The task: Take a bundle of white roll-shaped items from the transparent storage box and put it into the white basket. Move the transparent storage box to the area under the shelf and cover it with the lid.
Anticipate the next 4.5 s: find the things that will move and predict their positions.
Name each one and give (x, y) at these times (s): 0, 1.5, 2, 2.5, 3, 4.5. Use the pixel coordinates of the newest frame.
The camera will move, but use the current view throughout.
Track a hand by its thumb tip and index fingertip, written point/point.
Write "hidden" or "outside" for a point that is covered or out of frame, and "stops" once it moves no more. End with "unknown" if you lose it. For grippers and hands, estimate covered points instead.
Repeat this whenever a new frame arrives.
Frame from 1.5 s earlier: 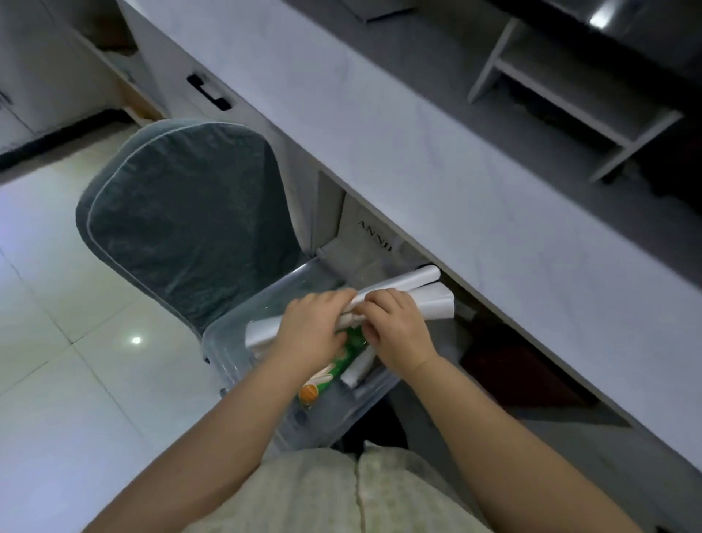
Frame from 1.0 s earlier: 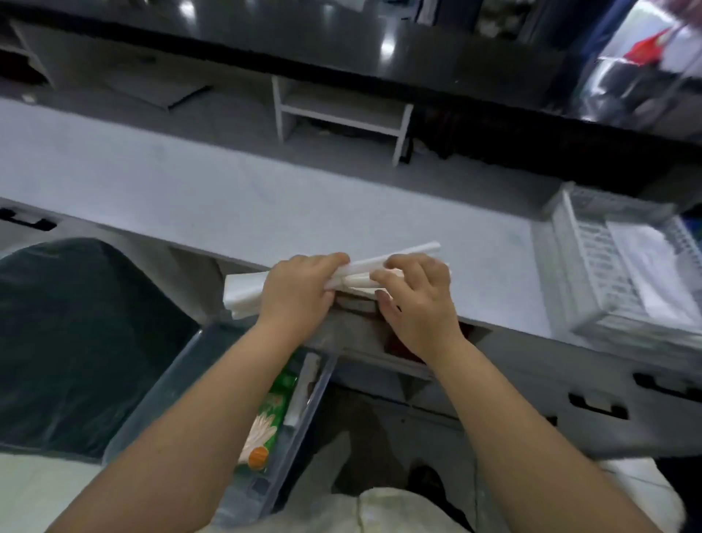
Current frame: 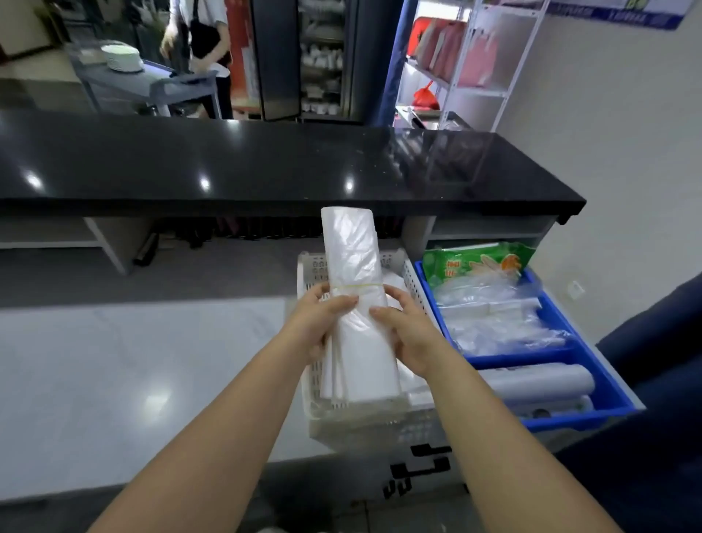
bundle of white plastic bag rolls: (358, 302) (315, 331) stops
left hand: (358, 300)/(349, 290) (62, 530)/(58, 493) outside outside outside unknown
right hand: (368, 309)/(375, 290) (112, 528)/(103, 496) outside outside outside unknown

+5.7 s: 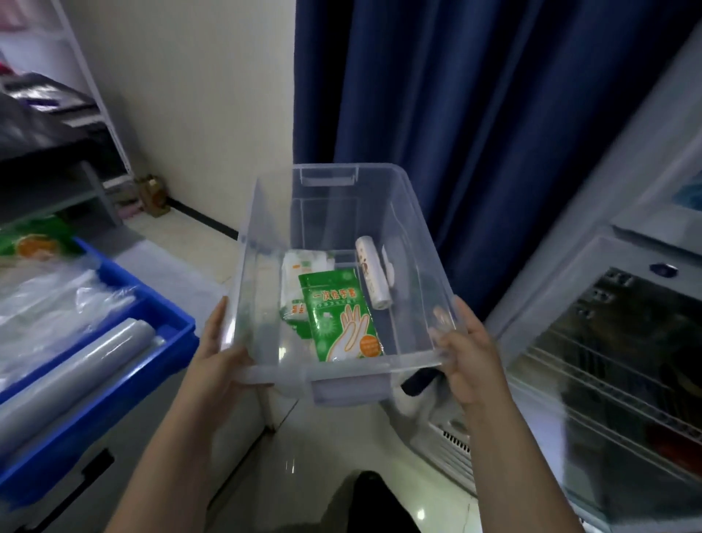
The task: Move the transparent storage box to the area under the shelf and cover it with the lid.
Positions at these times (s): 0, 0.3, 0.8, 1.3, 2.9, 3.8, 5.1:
transparent storage box: (342, 284) (308, 200) (236, 144) (185, 119) outside outside outside
left hand: (257, 335)/(231, 296) (256, 255)/(231, 217) (202, 183)/(175, 164) (169, 156)/(142, 136) outside outside outside
right hand: (435, 336)/(451, 300) (390, 224)/(393, 201) (299, 148)/(293, 131) (243, 121)/(227, 109) outside outside outside

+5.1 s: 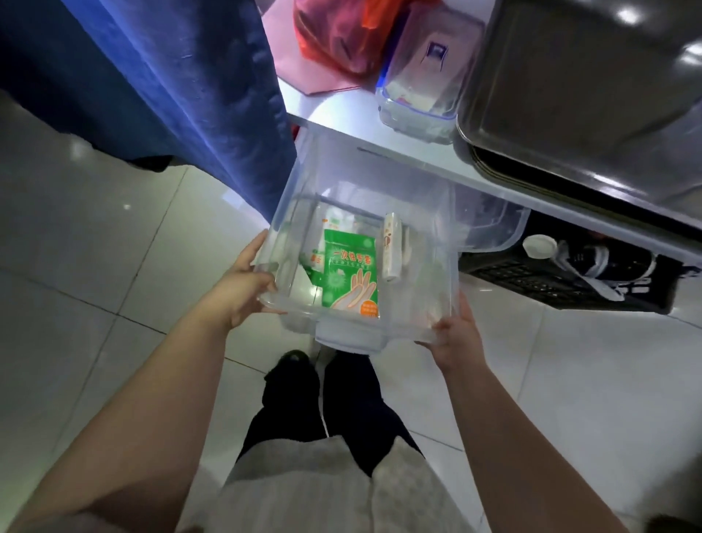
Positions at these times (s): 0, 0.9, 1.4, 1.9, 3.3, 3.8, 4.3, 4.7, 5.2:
transparent storage box: (362, 244) (360, 207) (357, 200) stops
transparent box lid: (486, 220) (486, 220) (486, 220) (486, 220) (456, 222) (430, 225) (440, 222) (428, 221) (376, 201)
left hand: (269, 291)/(273, 235) (280, 204)/(291, 195) (291, 213)/(286, 201) (489, 231)/(494, 219) (444, 255)/(472, 206) unknown
right hand: (436, 331)/(444, 280) (396, 268)/(417, 248) (420, 286)/(431, 277) (476, 285)/(466, 275) (429, 261)/(432, 259) (447, 279)/(449, 271) (444, 290)/(467, 278) (448, 280)/(480, 261) (414, 257)/(441, 243)

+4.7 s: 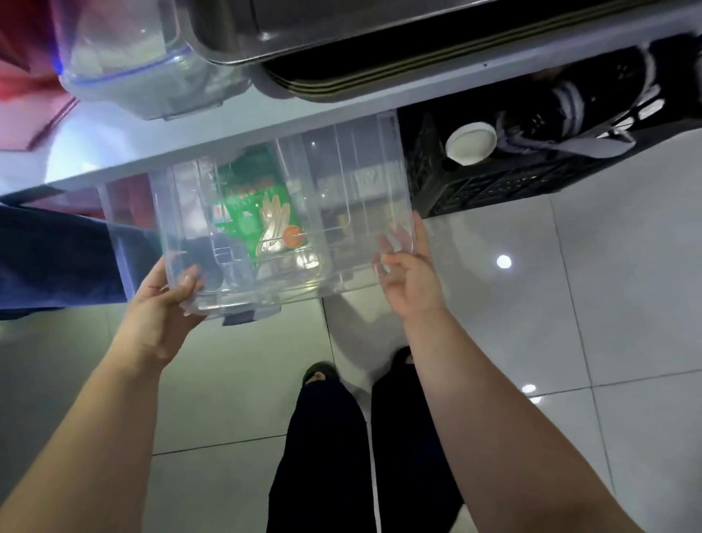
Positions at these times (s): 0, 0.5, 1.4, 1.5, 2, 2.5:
transparent box lid: (285, 214) (219, 228) (209, 225) (209, 225) (212, 222) (206, 222)
left hand: (195, 278)/(194, 251) (142, 294)/(140, 273) (127, 287)/(148, 292) (130, 287)/(145, 294) (223, 321)/(214, 272) (211, 305)/(205, 272)
right hand: (380, 262)/(407, 212) (316, 262)/(341, 222) (316, 259)/(319, 263) (314, 257)/(328, 260) (277, 304)/(234, 267) (256, 294)/(244, 261)

